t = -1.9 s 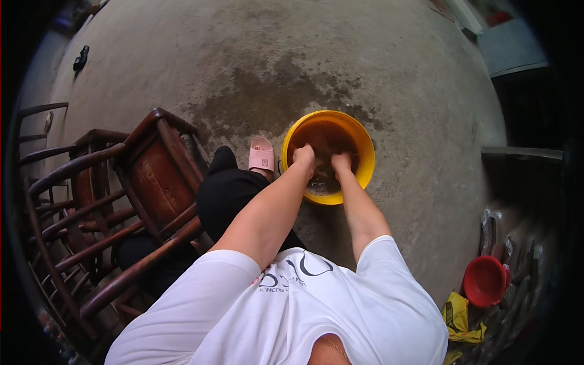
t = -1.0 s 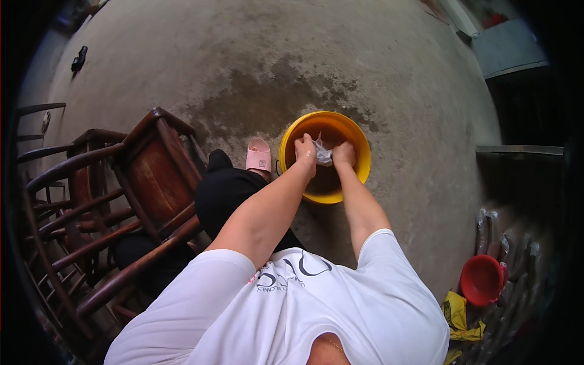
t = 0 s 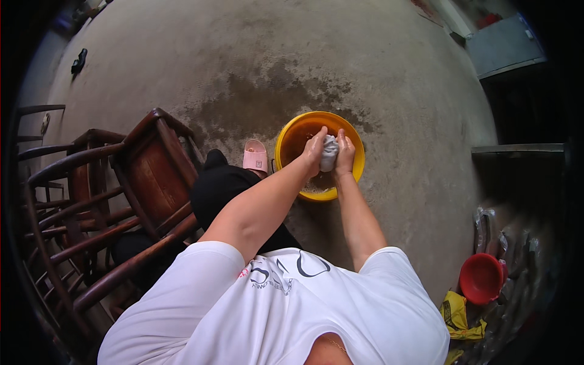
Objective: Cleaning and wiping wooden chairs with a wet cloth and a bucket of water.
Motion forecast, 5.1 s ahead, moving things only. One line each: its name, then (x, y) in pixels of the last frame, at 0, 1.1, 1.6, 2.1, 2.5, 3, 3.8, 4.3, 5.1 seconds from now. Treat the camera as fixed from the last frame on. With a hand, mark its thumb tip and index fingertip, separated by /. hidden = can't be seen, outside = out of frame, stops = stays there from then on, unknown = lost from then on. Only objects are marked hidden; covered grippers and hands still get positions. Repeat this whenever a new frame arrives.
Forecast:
white cleaning cloth: (328, 152) (351, 155) (339, 152) (341, 132) (345, 125) (317, 107) (194, 123) (188, 93) (161, 119)
dark red wooden chair: (148, 184) (148, 184) (148, 184) (148, 184) (148, 184) (148, 184) (148, 184) (148, 184) (154, 195)
left hand: (327, 128)/(336, 141) (359, 171)/(355, 165) (341, 166)/(327, 150) (338, 127)/(335, 119) (334, 113)/(325, 113) (286, 100)/(282, 101) (163, 131)/(195, 144) (53, 145)/(36, 127) (40, 205)/(34, 198)
right hand: (342, 133)/(331, 142) (356, 121)/(343, 119) (347, 128)/(341, 135) (353, 138)/(341, 128) (368, 125)/(362, 115) (336, 100)/(330, 102) (212, 102)/(196, 115) (178, 93)/(175, 82) (157, 103)/(159, 112)

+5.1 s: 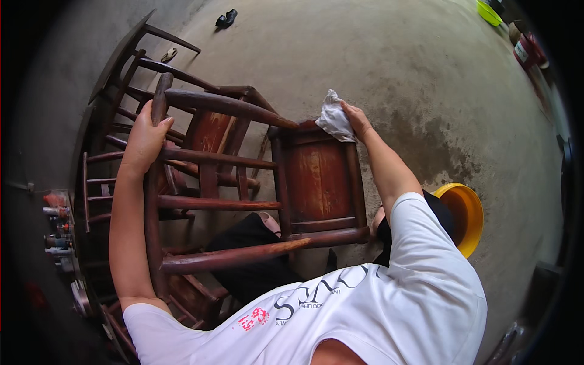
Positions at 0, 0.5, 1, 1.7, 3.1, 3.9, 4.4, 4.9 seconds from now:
white cleaning cloth: (335, 118) (350, 118) (290, 123) (324, 150) (240, 141) (210, 169) (256, 220) (258, 154)
dark red wooden chair: (306, 184) (302, 186) (268, 188) (258, 192) (250, 213) (244, 218) (243, 222) (251, 216)
left hand: (171, 117)/(164, 105) (147, 112)/(140, 93) (239, 161)/(211, 132) (269, 207)/(245, 175) (291, 236)/(283, 220) (183, 168)/(190, 167) (190, 161)/(194, 163) (192, 166)/(194, 171)
right hand: (339, 101)/(335, 110) (364, 97)/(361, 118) (292, 102)/(304, 109) (330, 137)/(334, 142) (248, 146)/(253, 145) (221, 178)/(226, 170) (260, 207)/(262, 200) (276, 170)/(271, 164)

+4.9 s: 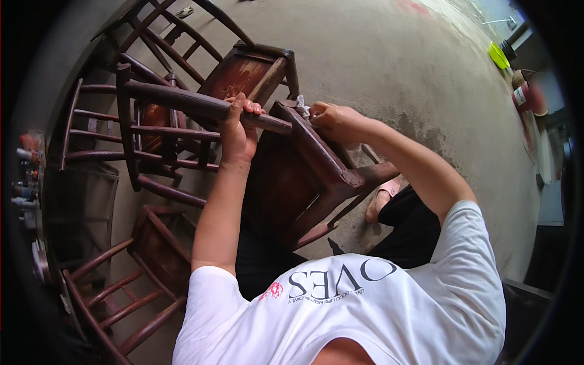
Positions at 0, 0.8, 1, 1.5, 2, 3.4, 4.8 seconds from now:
white cleaning cloth: (303, 109) (324, 123) (343, 140) (352, 144) (355, 150) (357, 161) (342, 158)
dark red wooden chair: (287, 169) (301, 171) (300, 171) (301, 171) stops
left hand: (242, 96)/(241, 103) (260, 103)/(256, 105) (257, 103)/(254, 106) (259, 104)/(253, 104) (262, 106)/(256, 106) stops
right hand: (319, 128)/(313, 122) (334, 138)/(330, 134) (329, 141)/(326, 137) (331, 137)/(323, 136) (336, 141)/(323, 138) (341, 153)/(328, 148) (364, 168)/(349, 163)

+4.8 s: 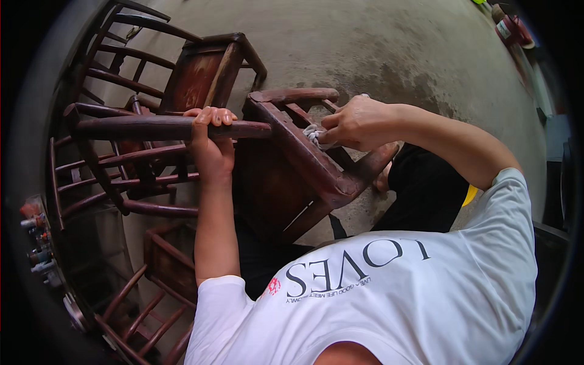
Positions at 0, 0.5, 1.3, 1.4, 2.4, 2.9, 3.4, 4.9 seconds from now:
white cleaning cloth: (317, 136) (333, 156) (331, 158) (332, 158) (309, 135) (325, 147) (305, 118) (310, 100)
left hand: (208, 110)/(203, 113) (205, 111)/(200, 113) (202, 112)/(196, 114) (203, 112)/(197, 114) (195, 116)/(192, 121) (189, 119)/(186, 123) (204, 110)/(199, 116) (212, 115)/(205, 119)
right hand: (345, 142)/(325, 140) (351, 154)/(330, 156) (350, 156)/(330, 161) (348, 155)/(329, 159) (302, 122)/(311, 117) (317, 142)/(334, 143) (278, 100)/(293, 110) (283, 78)/(288, 76)

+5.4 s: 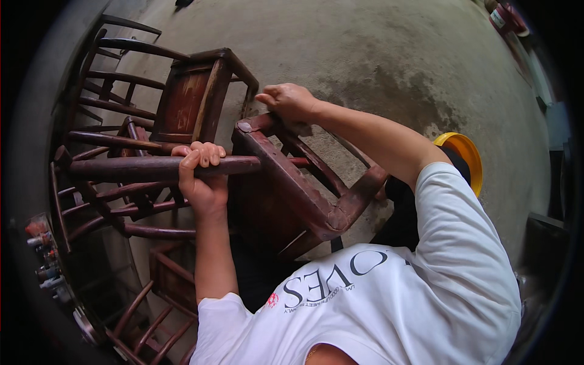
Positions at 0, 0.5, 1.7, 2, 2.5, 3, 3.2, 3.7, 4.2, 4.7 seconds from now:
white cleaning cloth: (297, 123) (295, 123) (305, 119) (319, 124) (318, 120) (318, 122) (325, 130) (330, 133) (348, 140) (329, 119)
dark red wooden chair: (272, 193) (278, 193) (258, 193) (260, 192) (268, 195) (259, 195) (259, 197) (261, 195) (262, 192) (266, 193)
left hand: (195, 153)/(189, 157) (203, 153)/(198, 155) (184, 151)/(179, 154) (189, 145)/(182, 148) (199, 143)/(193, 148) (192, 146)/(186, 151) (190, 148)/(185, 152) (190, 148)/(184, 152) (178, 156)/(174, 160) (185, 153)/(180, 157)
right hand: (258, 99)/(269, 101) (260, 99)/(271, 103) (311, 123)/(303, 114) (319, 131)/(316, 129) (315, 127)/(318, 119) (316, 129)/(324, 123) (321, 134)/(328, 126) (329, 141)/(337, 132) (337, 140)/(342, 131) (322, 119)/(325, 116)

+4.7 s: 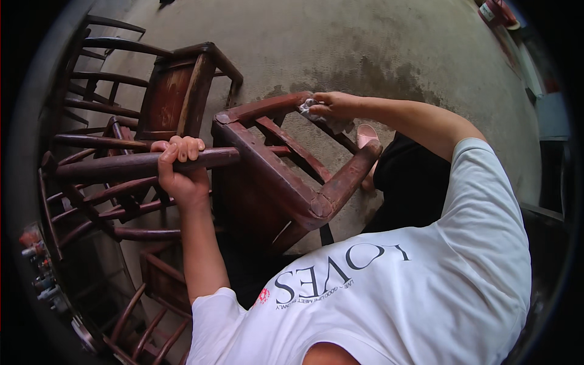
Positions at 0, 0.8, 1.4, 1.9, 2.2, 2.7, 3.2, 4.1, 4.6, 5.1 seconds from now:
white cleaning cloth: (315, 110) (298, 95) (236, 101) (298, 148) (349, 128) (327, 122) (295, 146) (297, 75) (259, 169) (252, 106)
dark red wooden chair: (255, 185) (248, 184) (257, 188) (253, 187) (255, 184) (250, 177) (246, 176) (247, 178) (237, 169) (241, 172)
left hand: (172, 148)/(167, 152) (168, 154)/(168, 162) (175, 149)/(168, 151) (168, 146)/(165, 150) (167, 146)/(163, 150) (157, 145)/(160, 154) (154, 145)/(156, 154) (240, 151)/(205, 120) (207, 110)/(209, 94) (210, 95)/(214, 83)
right hand: (309, 111)/(311, 107) (293, 79)/(296, 90) (248, 112)/(246, 95) (302, 146)/(295, 132) (345, 133)/(349, 129) (330, 125)/(335, 125) (304, 144)/(314, 142) (297, 74)/(302, 80) (261, 176)/(262, 162) (250, 126)/(257, 111)

